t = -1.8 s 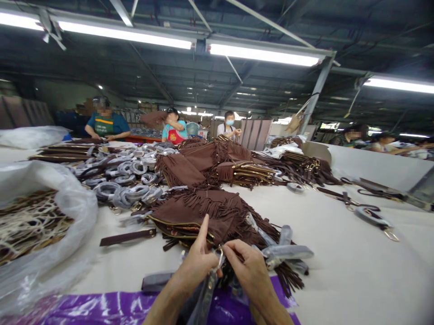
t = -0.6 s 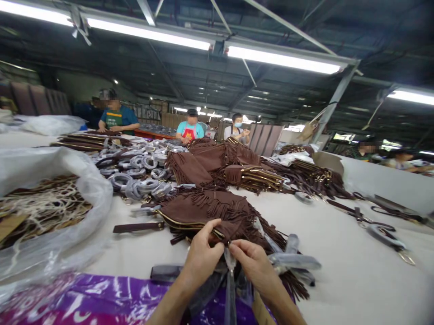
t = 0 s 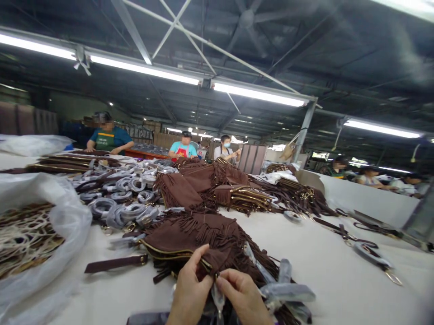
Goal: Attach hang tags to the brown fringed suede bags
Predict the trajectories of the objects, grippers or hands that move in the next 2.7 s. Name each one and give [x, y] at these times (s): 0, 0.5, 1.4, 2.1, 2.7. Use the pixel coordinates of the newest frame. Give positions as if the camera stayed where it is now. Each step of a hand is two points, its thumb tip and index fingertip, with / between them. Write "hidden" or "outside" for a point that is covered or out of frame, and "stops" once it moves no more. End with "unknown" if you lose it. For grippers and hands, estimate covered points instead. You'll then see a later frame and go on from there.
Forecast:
kraft hang tag with string: outside outside hidden hidden [237, 293]
left hand: [212, 277]/[209, 247] [203, 278]/[204, 252] [222, 281]/[228, 292] [217, 281]/[220, 290] [218, 270]/[213, 271]
right hand: [214, 279]/[216, 293] [218, 282]/[216, 282] [224, 272]/[221, 271] [225, 275]/[224, 269] [240, 284]/[239, 281]

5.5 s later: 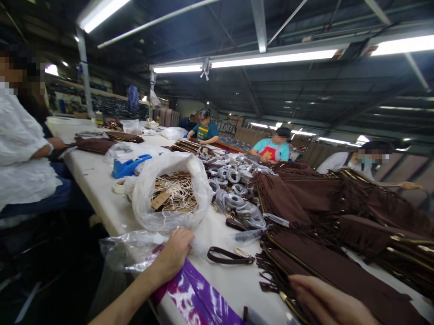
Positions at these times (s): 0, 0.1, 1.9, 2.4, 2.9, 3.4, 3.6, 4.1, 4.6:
brown fringed suede bag: [363, 297] [363, 297] [363, 297] hidden [367, 317] [345, 310] [365, 322] [384, 311] [370, 303]

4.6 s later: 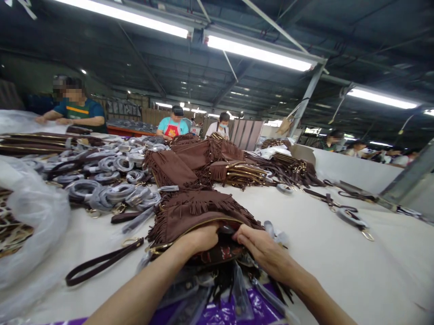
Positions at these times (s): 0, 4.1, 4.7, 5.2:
coiled plastic-wrapped strap with gold clasp: hidden [151, 193] [150, 229] [193, 222]
left hand: [217, 233]/[227, 225] [153, 204]/[148, 205] [184, 237]/[183, 242] [227, 212]/[233, 204]
right hand: [239, 234]/[238, 247] [237, 243]/[232, 242] [239, 242]/[233, 245] [241, 226]/[239, 238]

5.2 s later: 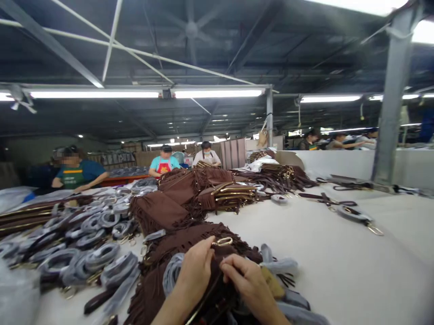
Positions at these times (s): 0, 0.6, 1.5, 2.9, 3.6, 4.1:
brown fringed suede bag: [193, 262] [195, 266] [179, 272] [173, 277] [182, 283] [177, 278]
coiled plastic-wrapped strap with gold clasp: [174, 273] [181, 276] [175, 282] [177, 288] [177, 287] outside
left hand: [209, 250]/[216, 238] [223, 264]/[232, 259] [224, 255]/[224, 265] [223, 264]/[225, 273] outside [155, 296]/[160, 304]
right hand: [223, 264]/[225, 280] [225, 263]/[227, 271] [253, 283]/[244, 271] [227, 262]/[228, 274] [188, 310]/[183, 308] outside

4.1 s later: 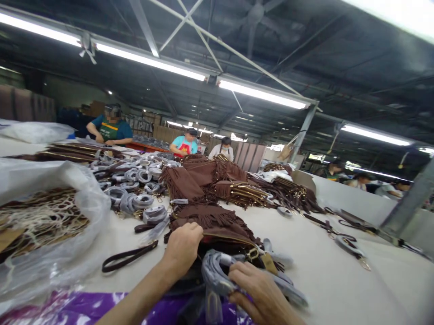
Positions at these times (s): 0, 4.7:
brown fringed suede bag: [214, 230] [258, 245]
left hand: [198, 234]/[200, 241] [188, 214]/[192, 216]
right hand: [231, 294]/[234, 295] [275, 254]/[265, 247]

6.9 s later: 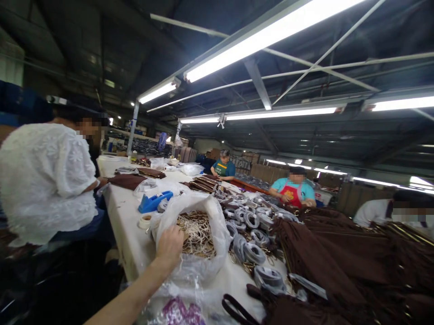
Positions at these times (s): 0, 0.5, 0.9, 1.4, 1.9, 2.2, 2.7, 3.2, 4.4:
kraft hang tag with string: hidden [227, 314] outside outside outside outside outside hidden hidden
kraft hang tag with string: hidden hidden outside outside [210, 272] [196, 250] stops
left hand: [180, 243]/[183, 241] [224, 291]/[222, 305] outside [252, 319]/outside [214, 250]/[216, 243] outside outside unknown

